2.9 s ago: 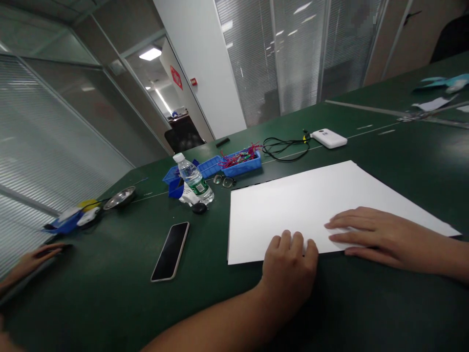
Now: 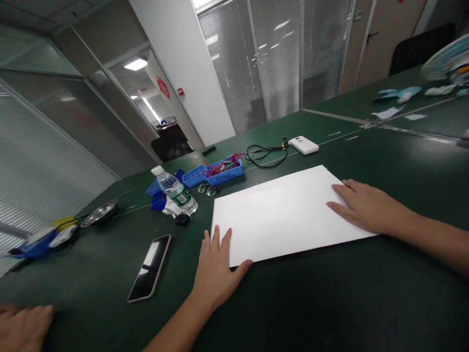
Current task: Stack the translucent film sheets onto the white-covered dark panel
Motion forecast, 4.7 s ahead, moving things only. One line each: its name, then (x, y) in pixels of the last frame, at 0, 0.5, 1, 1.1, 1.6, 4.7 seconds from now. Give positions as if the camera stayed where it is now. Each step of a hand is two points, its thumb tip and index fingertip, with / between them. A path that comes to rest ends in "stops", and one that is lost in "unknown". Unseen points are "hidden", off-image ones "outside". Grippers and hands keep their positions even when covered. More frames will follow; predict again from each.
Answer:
left hand: (248, 259)/(228, 232) (248, 259)/(228, 231) (250, 260)/(228, 232) (249, 260)/(228, 233) (249, 259)/(228, 232) (241, 259)/(245, 271)
right hand: (328, 202)/(332, 189) (328, 202)/(331, 186) (344, 180)/(339, 176) (355, 172)/(341, 171) (365, 171)/(345, 164) (346, 185)/(353, 178)

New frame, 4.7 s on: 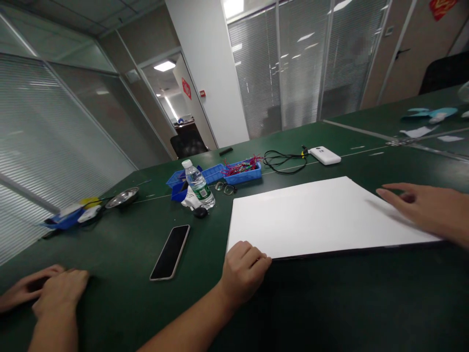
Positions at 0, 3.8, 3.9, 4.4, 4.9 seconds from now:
dark flat display panel: (337, 252) (329, 237) (319, 231) (306, 227) (289, 253)
opaque white sheet: (311, 216) (398, 176) (398, 176) (398, 176) (412, 174)
left hand: (265, 254)/(268, 266) (294, 315)/(296, 303) (298, 322)/(297, 314) (284, 275)/(284, 247) (287, 279)/(275, 235)

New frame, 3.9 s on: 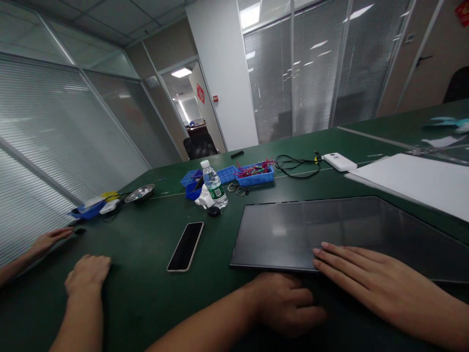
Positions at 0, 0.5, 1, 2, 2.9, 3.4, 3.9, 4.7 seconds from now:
dark flat display panel: (337, 233) (323, 229) (306, 254) stops
opaque white sheet: (423, 182) (423, 182) (437, 181) (428, 182) (336, 216) (329, 218) (321, 218) (315, 221)
left hand: (315, 323)/(313, 315) (301, 275)/(300, 248) (304, 279)/(290, 236) (296, 263)/(281, 232) (293, 262)/(278, 231) unknown
right hand: (355, 280)/(317, 268) (354, 233)/(337, 218) (415, 198)/(422, 199) (439, 192)/(453, 196) (348, 250)/(326, 241) (351, 255)/(326, 239) (356, 245)/(335, 228) (356, 255)/(332, 229)

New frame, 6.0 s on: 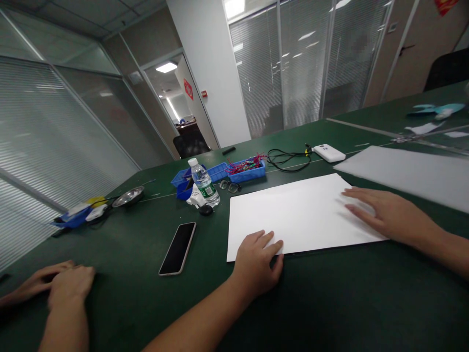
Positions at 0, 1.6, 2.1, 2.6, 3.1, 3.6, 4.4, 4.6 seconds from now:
translucent film sheet: (414, 174) (420, 172) (384, 194) (331, 213) (327, 213) stops
left hand: (281, 256)/(283, 242) (281, 256)/(284, 244) (283, 256)/(283, 243) (281, 255)/(281, 249) (281, 255)/(278, 251) (290, 271)/(300, 262) (298, 275)/(305, 269) (295, 270)/(304, 264)
right hand: (348, 209)/(341, 197) (399, 185)/(403, 190) (357, 208)/(355, 208) (345, 244)/(322, 241) (346, 244)/(319, 238) (341, 246)/(316, 241) stops

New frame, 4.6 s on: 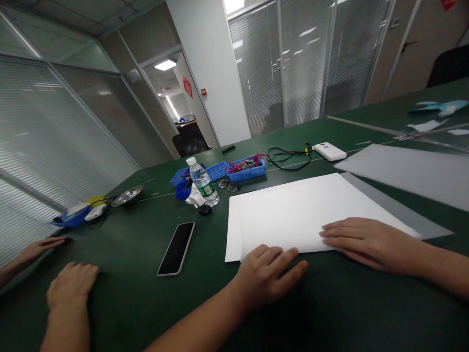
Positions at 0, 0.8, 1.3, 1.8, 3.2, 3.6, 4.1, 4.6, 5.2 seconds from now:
translucent film sheet: (326, 215) (310, 212) (306, 212) stops
left hand: (295, 272)/(304, 265) (272, 251)/(289, 241) (266, 249)/(285, 238) (261, 251)/(281, 236) (280, 256)/(278, 236) stops
right hand: (342, 246)/(318, 242) (343, 242)/(321, 239) (342, 243)/(318, 238) (341, 245)/(317, 238) (346, 247)/(321, 235) (345, 245)/(321, 235) (379, 189)/(394, 173) (382, 190)/(385, 191) (385, 190)/(390, 190)

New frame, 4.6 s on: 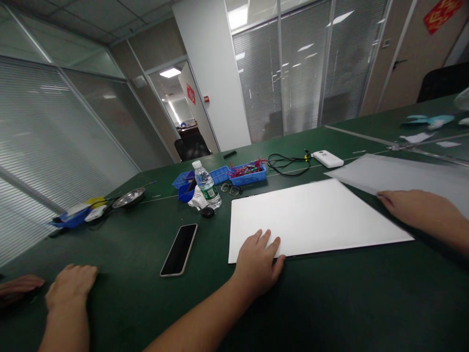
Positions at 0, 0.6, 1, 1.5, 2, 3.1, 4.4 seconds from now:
translucent film sheet: (407, 180) (397, 181) (373, 195) (338, 207) (329, 207) (323, 208) (317, 209)
left hand: (283, 257)/(278, 239) (282, 256)/(279, 238) (282, 257)/(279, 239) (282, 256)/(278, 245) (283, 260)/(280, 251) (296, 283)/(296, 273) (299, 292)/(297, 283)
right hand: (377, 196)/(380, 197) (379, 196)/(385, 196) (362, 215)/(362, 214) (343, 242)/(321, 238) (345, 243)/(324, 239) (339, 247)/(316, 242) (339, 246)/(320, 241)

